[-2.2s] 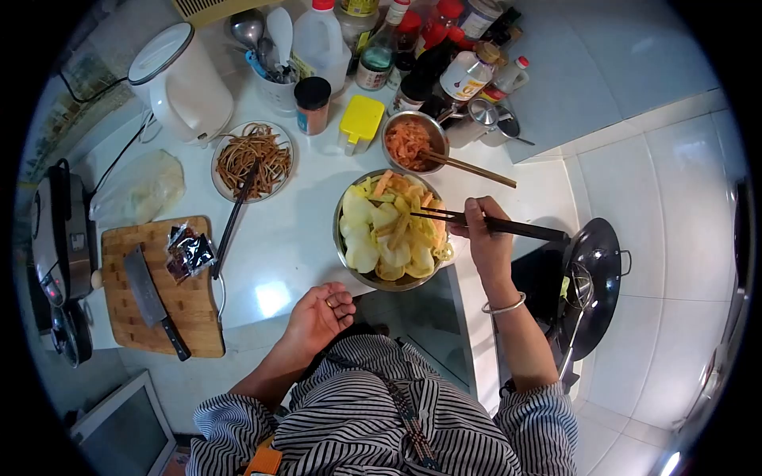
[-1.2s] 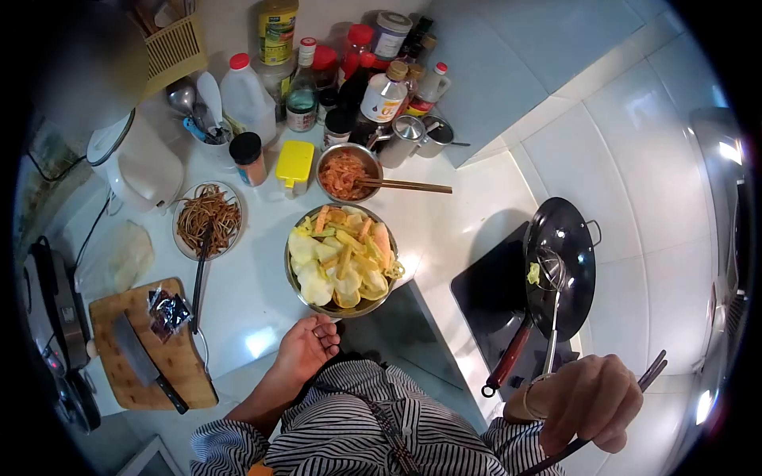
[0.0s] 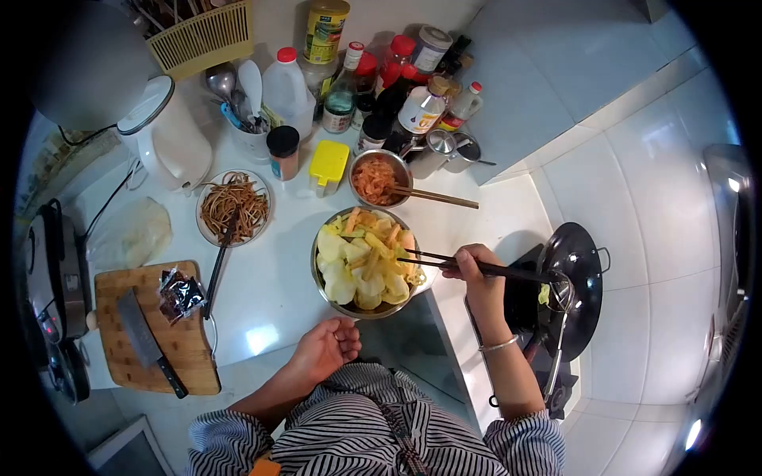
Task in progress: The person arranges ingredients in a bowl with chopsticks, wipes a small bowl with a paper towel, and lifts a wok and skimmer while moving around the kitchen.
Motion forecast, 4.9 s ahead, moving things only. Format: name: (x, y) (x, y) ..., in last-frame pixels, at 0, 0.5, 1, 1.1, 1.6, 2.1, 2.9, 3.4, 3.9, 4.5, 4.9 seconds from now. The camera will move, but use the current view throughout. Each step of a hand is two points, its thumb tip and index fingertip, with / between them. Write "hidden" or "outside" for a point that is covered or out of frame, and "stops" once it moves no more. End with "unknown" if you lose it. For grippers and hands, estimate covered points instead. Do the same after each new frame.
long black chopsticks: (473, 265) (464, 263) (486, 268) (504, 277) (586, 417) outside (531, 444) (396, 403) (345, 383) (335, 380) (336, 375)
black stove knob: hidden hidden hidden hidden hidden hidden (574, 412) (538, 390) (515, 374) stops
small yellow fried snack piece: hidden hidden (411, 255) (419, 262) (537, 419) hidden hidden hidden hidden hidden hidden
left hand: (335, 323)/(349, 324) (333, 322)/(347, 326) (336, 324)/(350, 325) (338, 323)/(351, 325) (393, 343)/(403, 347) (529, 419)/(534, 417) (542, 421)/(546, 424) (404, 396)/(411, 403) (369, 398)/(377, 396) (353, 385)/(361, 385) (348, 376)/(357, 382)
right hand: (461, 251)/(455, 259) (445, 251)/(442, 257) (473, 253)/(465, 259) (498, 262)/(486, 268) (617, 405)/(599, 410) (606, 474)/outside (530, 444)/(539, 441) (507, 369)/(518, 371) (511, 372)/(519, 367) (508, 375)/(506, 368) (509, 377)/(507, 370)

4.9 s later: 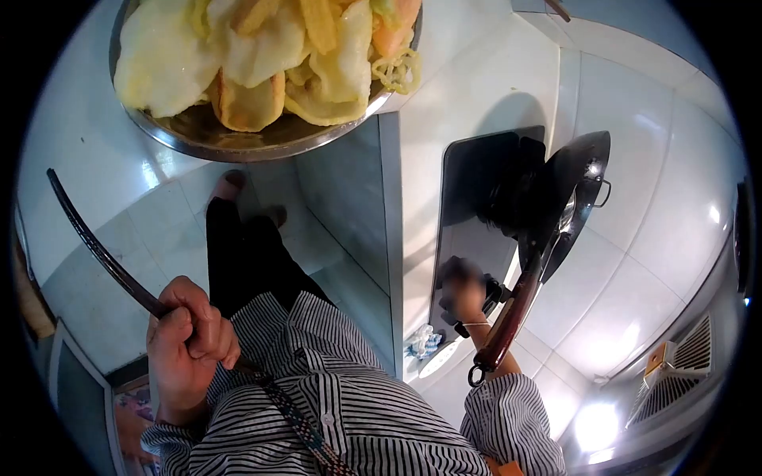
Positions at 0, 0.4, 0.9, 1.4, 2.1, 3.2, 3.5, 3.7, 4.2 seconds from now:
long black chopsticks: (152, 305) (141, 317) (142, 315) (110, 361) (296, 459) (462, 238) (512, 277) (555, 275) hidden
black stove knob: (460, 281) (460, 280) (454, 272) (464, 288) (478, 315) stops
left hand: (179, 305)/(199, 318) (165, 315)/(184, 326) (167, 316)/(182, 317) (121, 351)/(142, 358) (309, 443)/(348, 421) unknown
right hand: (454, 283)/(455, 272) (454, 281)/(453, 272) (461, 273)/(464, 265) (440, 291)/(455, 280) (331, 455)/outside (498, 276)/(483, 257) (534, 326)/(523, 302) (577, 325)/(559, 300) unknown

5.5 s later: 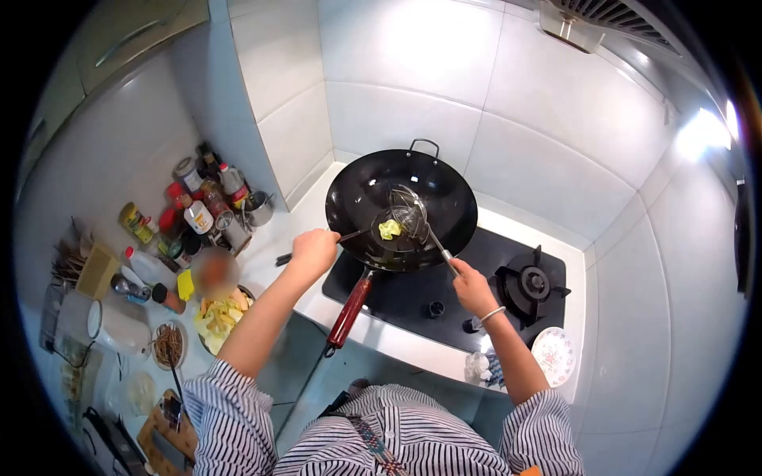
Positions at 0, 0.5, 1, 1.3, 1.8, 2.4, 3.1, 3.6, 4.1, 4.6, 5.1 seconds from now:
long black chopsticks: (321, 245) (347, 232) (337, 231) (333, 230) (350, 228) (331, 241) (237, 299) (235, 315) (244, 314) (252, 310) (249, 340)
wire mesh skimmer: (430, 232) (428, 233) (425, 240) (436, 239) (455, 240) (430, 231) (427, 241) stops
left hand: (331, 244)/(334, 244) (358, 229)/(355, 232) (340, 230)/(341, 230) (338, 229)/(338, 229) (357, 227)/(356, 228) (329, 247)/(333, 237) (239, 324)/(233, 308) (238, 339)/(232, 325) (246, 340)/(240, 324) (251, 336)/(246, 322) (255, 336)/(251, 322)
right hand: (459, 276)/(453, 262) (456, 281)/(448, 264) (460, 290)/(454, 270) (468, 297)/(465, 277) (479, 297)/(476, 277) (451, 286)/(446, 266) (444, 321)/(443, 316) (431, 310)/(443, 300) (428, 309)/(445, 306) (427, 307)/(444, 304) (434, 317)/(439, 301)

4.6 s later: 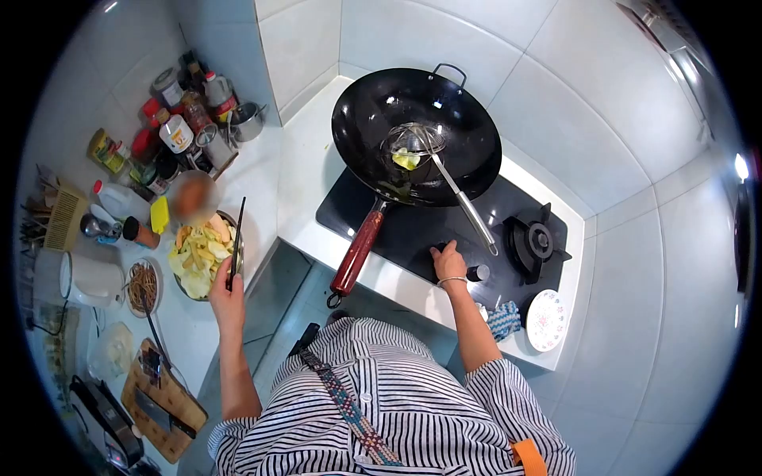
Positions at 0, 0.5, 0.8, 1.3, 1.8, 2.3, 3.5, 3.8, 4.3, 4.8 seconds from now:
long black chopsticks: (236, 245) (233, 283) (237, 249) (238, 247) (240, 245) (237, 251) (243, 248) (243, 248) (239, 250) (237, 253)
wire mesh skimmer: (446, 175) (446, 175) (446, 175) (446, 175) (446, 174) (461, 170) (473, 174) stops
right hand: (434, 248)/(451, 247) (436, 258)/(444, 241) (439, 259)/(438, 241) (437, 260)/(440, 240) (468, 236)/(476, 214) (493, 234)/(490, 214) (492, 239)/(491, 219) stops

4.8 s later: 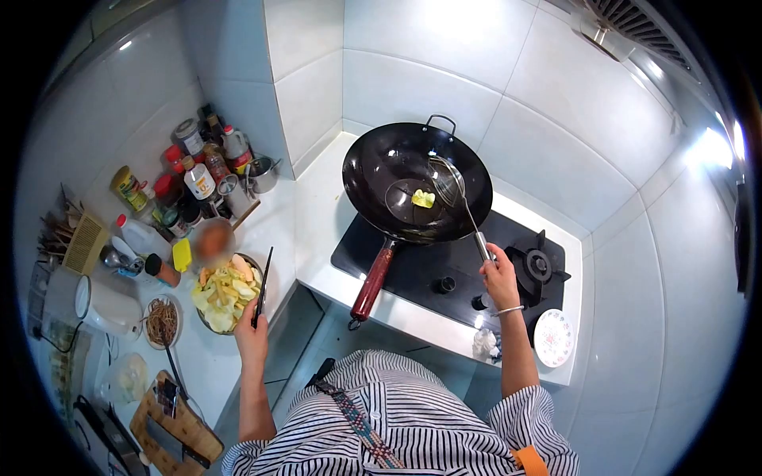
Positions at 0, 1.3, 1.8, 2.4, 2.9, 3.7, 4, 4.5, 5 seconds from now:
wire mesh skimmer: (468, 211) (450, 216) (462, 207) (461, 208) (461, 210) (460, 211) (459, 212) stops
pale green fried cracker: (423, 199) (402, 210) (410, 206) stops

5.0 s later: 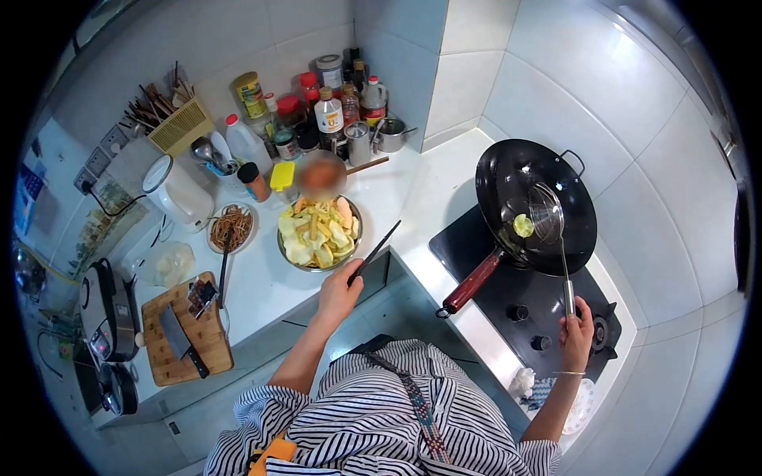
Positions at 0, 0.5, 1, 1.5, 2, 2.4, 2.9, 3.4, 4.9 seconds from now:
long black chopsticks: (373, 253) (375, 253) (336, 256) (265, 284) (266, 281) (266, 283) (262, 295) stops
large white prawn cracker: (300, 252) (300, 252) (300, 252) (300, 252) (300, 252) (300, 252) (296, 252) (289, 239) (290, 231)
left hand: (360, 279)/(360, 262) (361, 278)/(361, 261) (336, 269)/(333, 250) (263, 309)/(258, 294) (261, 298)/(256, 284) (263, 294)/(258, 284) (291, 258)/(283, 258) (290, 249)/(287, 249) (293, 277)/(293, 267)

